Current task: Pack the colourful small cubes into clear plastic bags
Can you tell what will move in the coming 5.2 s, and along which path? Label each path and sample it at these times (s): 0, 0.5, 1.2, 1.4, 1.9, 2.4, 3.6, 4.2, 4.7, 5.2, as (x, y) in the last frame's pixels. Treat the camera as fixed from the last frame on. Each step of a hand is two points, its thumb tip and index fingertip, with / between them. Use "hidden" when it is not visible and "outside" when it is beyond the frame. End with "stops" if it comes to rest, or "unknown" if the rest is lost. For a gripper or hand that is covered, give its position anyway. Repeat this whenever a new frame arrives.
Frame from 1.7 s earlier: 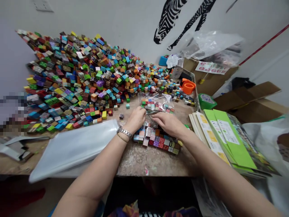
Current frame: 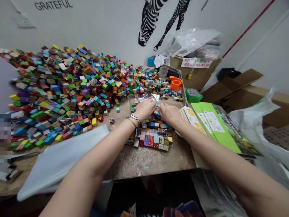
left hand: (156, 106)/(154, 108) (156, 108)/(154, 110) (158, 113)/(158, 107) (158, 112)/(157, 109) (159, 114)/(157, 107) (157, 113)/(157, 110) (141, 115)/(141, 114) (129, 114)/(133, 113) stops
right hand: (161, 109)/(162, 108) (164, 109)/(161, 111) (164, 110)/(161, 112) (164, 112)/(161, 113) (164, 112)/(162, 114) (162, 109)/(159, 108) (164, 111)/(161, 112) (157, 115)/(157, 109) (158, 114)/(157, 105) (149, 106)/(145, 103)

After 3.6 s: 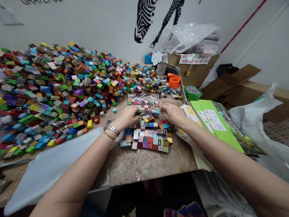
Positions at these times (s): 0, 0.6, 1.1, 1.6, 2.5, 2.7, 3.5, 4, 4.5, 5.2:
left hand: (139, 115)/(139, 114) (126, 115)/(130, 114) (126, 116)/(131, 116) (126, 117)/(130, 115) (128, 116)/(131, 116) (128, 116)/(131, 115) (128, 118)/(129, 116) (125, 116)/(129, 116) (126, 117)/(130, 117) (134, 116)/(138, 113)
right hand: (163, 111)/(159, 111) (156, 115)/(156, 108) (156, 114)/(156, 104) (147, 105)/(143, 102) (141, 103)/(140, 102) (134, 107)/(133, 105) (133, 121)/(130, 109) (137, 115)/(135, 111) (146, 115)/(141, 106) (148, 112)/(147, 107)

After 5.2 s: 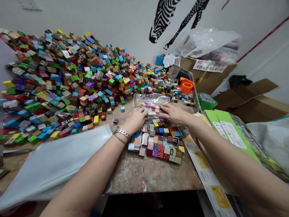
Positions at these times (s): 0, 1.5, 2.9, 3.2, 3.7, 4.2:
left hand: (144, 117)/(148, 115) (167, 114)/(166, 111) (169, 117)/(167, 110) stops
right hand: (159, 115)/(157, 110) (171, 106)/(170, 110) (166, 109)/(168, 109) (167, 110)/(168, 109) (168, 112)/(168, 109) unknown

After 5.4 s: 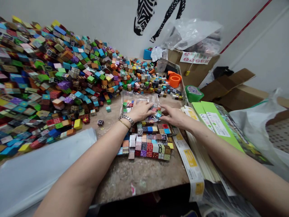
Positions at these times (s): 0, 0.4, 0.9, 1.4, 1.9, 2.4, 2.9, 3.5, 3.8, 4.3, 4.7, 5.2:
white and yellow label strip: (191, 160) (191, 160) (191, 160) (191, 160) (191, 160) (191, 160) (191, 160) (191, 160) (191, 160) (191, 160) (191, 160) outside
left hand: (156, 112)/(153, 108) (155, 110)/(152, 107) (160, 117)/(160, 109) (154, 114)/(154, 113) (153, 111)/(153, 114) (156, 107)/(153, 112) (152, 112)/(152, 113) (135, 103)/(131, 103) (121, 128)/(121, 119) (111, 169)/(114, 154) (151, 216)/(155, 214) outside/(213, 213)
right hand: (160, 119)/(157, 108) (160, 118)/(159, 110) (166, 112)/(163, 114) (160, 118)/(159, 103) (158, 117)/(159, 108) (157, 124)/(153, 118) (155, 124)/(153, 117) (172, 125)/(168, 121) (184, 143)/(176, 135) (186, 198)/(176, 181) (210, 211)/(207, 187) outside

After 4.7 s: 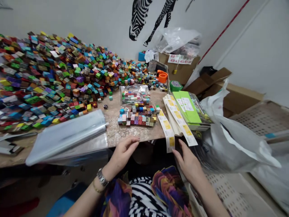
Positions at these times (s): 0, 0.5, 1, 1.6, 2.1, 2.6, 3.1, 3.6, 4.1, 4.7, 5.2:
white and yellow label strip: (168, 129) (175, 149) (195, 124) (190, 117) (188, 115) (153, 95) stops
left hand: (138, 142)/(141, 143) (172, 139)/(171, 140) (179, 112)/(175, 112) (176, 107)/(176, 105) unknown
right hand: (174, 148)/(176, 140) (180, 156)/(178, 161) (199, 139)/(197, 145) (193, 128)/(193, 134) (190, 130)/(191, 126) (201, 135)/(197, 129) (153, 105)/(152, 104) (141, 101)/(139, 99) (136, 100)/(137, 99) (130, 106)/(129, 105) (124, 107)/(124, 107)

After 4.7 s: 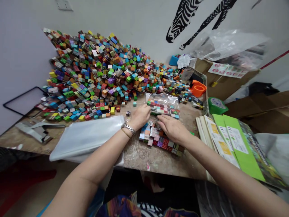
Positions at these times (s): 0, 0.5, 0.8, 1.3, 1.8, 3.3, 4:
left hand: (150, 111)/(150, 114) (150, 111)/(150, 115) (149, 113)/(149, 116) (161, 113)/(161, 108) (162, 115)/(163, 108) (160, 114)/(160, 103) (161, 114)/(159, 103)
right hand: (158, 122)/(156, 118) (150, 120)/(149, 119) (155, 120)/(152, 120) (182, 107)/(178, 107) (177, 107)/(172, 107) (160, 114)/(158, 103) (159, 114)/(158, 105)

